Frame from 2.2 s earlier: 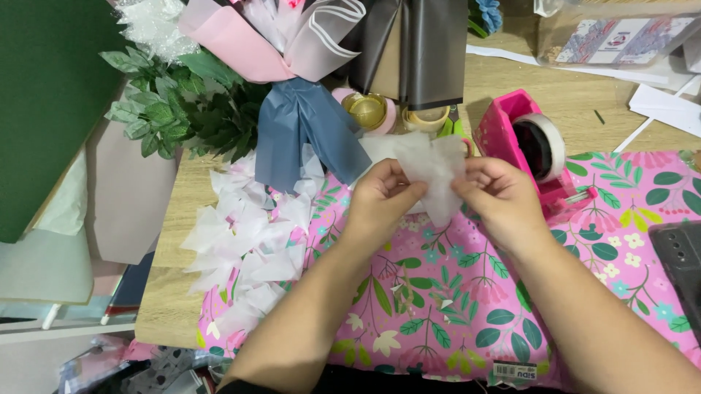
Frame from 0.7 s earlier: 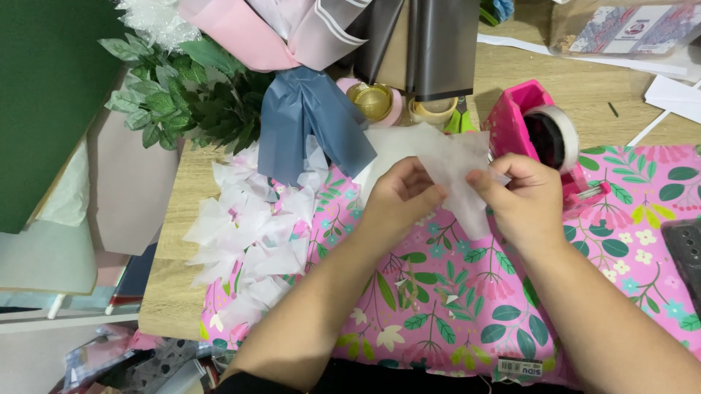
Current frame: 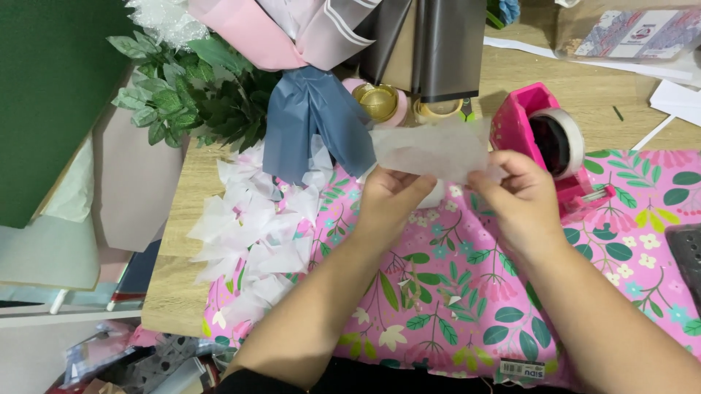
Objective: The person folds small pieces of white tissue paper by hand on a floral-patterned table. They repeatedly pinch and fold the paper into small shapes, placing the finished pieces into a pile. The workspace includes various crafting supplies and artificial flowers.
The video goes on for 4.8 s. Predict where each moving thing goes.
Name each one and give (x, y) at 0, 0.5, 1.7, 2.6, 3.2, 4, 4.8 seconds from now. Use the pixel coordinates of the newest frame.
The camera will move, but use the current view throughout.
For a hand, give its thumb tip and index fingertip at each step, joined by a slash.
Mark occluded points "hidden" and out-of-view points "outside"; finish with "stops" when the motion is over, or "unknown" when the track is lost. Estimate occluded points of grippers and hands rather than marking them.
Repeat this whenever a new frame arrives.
translucent white tissue paper square: (434, 150) (466, 187) (461, 167) (475, 175) (457, 170) (439, 158) (433, 160)
left hand: (435, 177)/(425, 150) (432, 175)/(427, 168) (437, 178)/(428, 166) (456, 188)/(460, 184) (450, 187)/(439, 177) (424, 168)/(423, 164) (426, 165)/(420, 152)
right hand: (472, 175)/(477, 158) (504, 180)/(511, 113) (483, 170)/(477, 168) (538, 147)/(478, 141) (467, 184)/(491, 124) (469, 177)/(477, 142) (423, 200)/(425, 183)

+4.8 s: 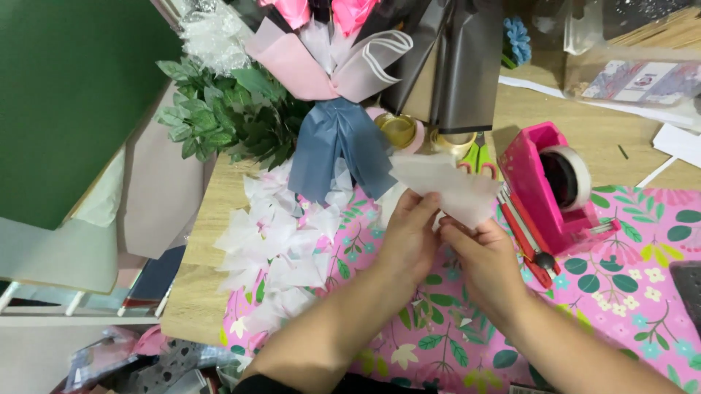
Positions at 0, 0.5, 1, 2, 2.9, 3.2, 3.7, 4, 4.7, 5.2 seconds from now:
translucent white tissue paper square: (449, 188) (450, 200) (448, 200) (466, 226) (457, 256) (459, 259) (459, 263) (458, 265) (446, 275) (456, 273)
left hand: (443, 193)/(438, 180) (448, 199)/(449, 188) (451, 211)/(461, 211) (501, 246)/(500, 208) (469, 255)/(473, 245) (469, 259)/(476, 247) (473, 257)/(479, 247) (472, 258)/(472, 237) (464, 267)/(458, 237) (453, 245)/(459, 248)
right hand: (439, 225)/(441, 210) (456, 223)/(456, 211) (480, 217)/(474, 215) (501, 216)/(503, 209) (487, 257)/(478, 240) (485, 252)/(482, 244) (486, 248)/(484, 252) (475, 250)/(479, 252) (468, 253)/(471, 257) (485, 262)/(485, 247)

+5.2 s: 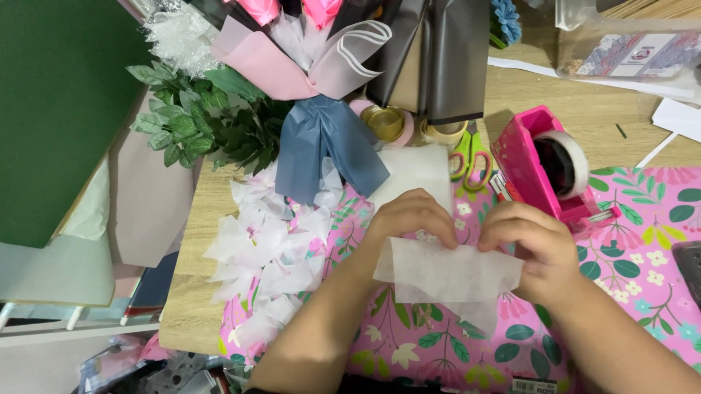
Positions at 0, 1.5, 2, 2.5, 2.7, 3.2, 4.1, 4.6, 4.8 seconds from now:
translucent white tissue paper square: (451, 277) (454, 284) (455, 291) (454, 293) (458, 297) (453, 294) (467, 306) (457, 302) (458, 304)
left hand: (446, 250)/(453, 251) (461, 265)/(460, 259) (443, 277)/(453, 271) (443, 269)/(458, 264) (456, 274)/(460, 273) (449, 276)/(461, 267) (420, 282)/(464, 276) (448, 283)/(470, 274) (463, 275)/(474, 272)
right hand: (481, 263)/(481, 245) (466, 269)/(471, 263) (474, 282)/(471, 280) (481, 267)/(479, 268) (488, 270)/(477, 271) (490, 271)/(481, 263) (497, 291)/(487, 286) (486, 279)/(480, 276) (482, 278)/(481, 272)

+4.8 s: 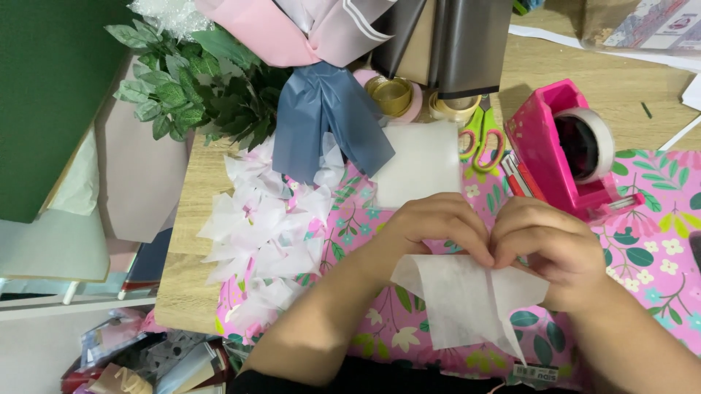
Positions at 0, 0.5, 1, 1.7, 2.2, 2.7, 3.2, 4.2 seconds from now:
translucent white tissue paper square: (469, 295) (482, 287) (484, 264) (486, 268) (485, 243) (502, 270) (499, 277) (513, 229)
left hand: (477, 266)/(488, 263) (469, 262)/(474, 250) (482, 249)/(486, 239) (492, 244)/(492, 231) (479, 229)/(476, 220) (485, 236)/(484, 236) (489, 238)/(482, 230) (482, 240)/(482, 227)
right hand: (496, 269)/(494, 261) (513, 272)/(507, 255) (501, 231)/(503, 235) (486, 235)/(502, 227) (481, 246)/(489, 235) (483, 253)/(493, 241) (514, 239)/(510, 236) (499, 232)/(515, 232)

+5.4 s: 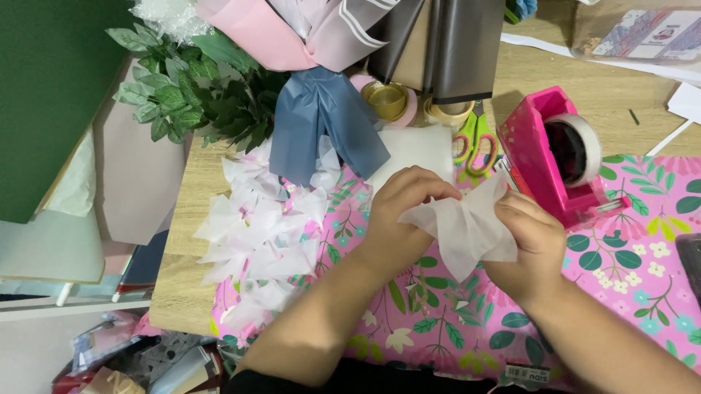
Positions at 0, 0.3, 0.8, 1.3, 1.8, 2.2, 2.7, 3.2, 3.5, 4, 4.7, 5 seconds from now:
translucent white tissue paper square: (468, 224) (470, 218) (463, 206) (466, 195) (456, 224) (459, 220) (465, 214) (498, 197) (505, 198) (481, 194) (478, 196) (486, 205)
left hand: (456, 202)/(459, 197) (451, 195)/(452, 198) (469, 222)/(466, 207) (465, 218)/(459, 203) (448, 227)/(450, 223) (444, 226)/(432, 219) (468, 237)/(457, 183) (416, 192)/(422, 166) (457, 243)/(446, 184) (464, 204)/(462, 191) (471, 204)/(472, 201) (474, 209)/(471, 204)
right hand: (468, 210)/(476, 226) (471, 218)/(484, 231) (472, 219)/(483, 219) (461, 213)/(469, 204) (454, 231)/(462, 225) (464, 234)/(468, 210) (470, 208)/(486, 202) (493, 198)/(504, 188) (492, 196)/(506, 181) (473, 199)/(479, 182) (462, 209)/(475, 201) (466, 211)/(475, 213)

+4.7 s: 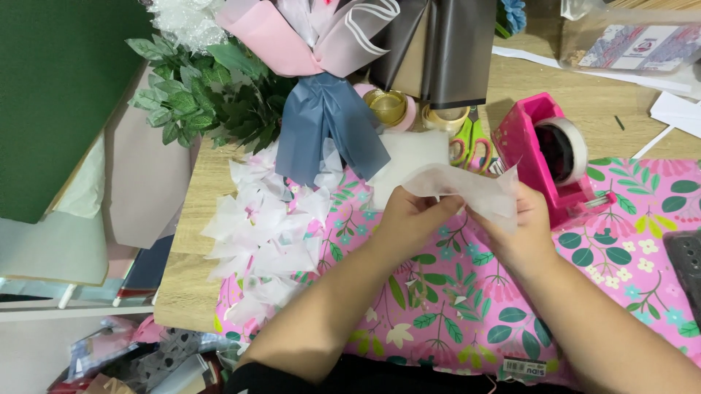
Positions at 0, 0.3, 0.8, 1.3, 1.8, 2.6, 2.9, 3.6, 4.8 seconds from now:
translucent white tissue paper square: (471, 189) (479, 198) (475, 193) (487, 202) (476, 208) (478, 226) (472, 231) (458, 178) hidden
left hand: (465, 196)/(465, 193) (468, 201)/(465, 196) (462, 200)/(453, 196) (475, 211)/(477, 202) (455, 203)/(465, 194) (465, 214)/(462, 206) (466, 213)/(448, 192) (441, 204)/(422, 190) (454, 199)/(449, 210)
right hand: (457, 202)/(469, 195) (461, 205)/(469, 206) (474, 198)/(473, 199) (476, 198)/(477, 197) (467, 208)/(476, 206) (469, 227)/(467, 219) (464, 237)/(463, 217) (474, 189)/(467, 200) (460, 225)/(453, 227)

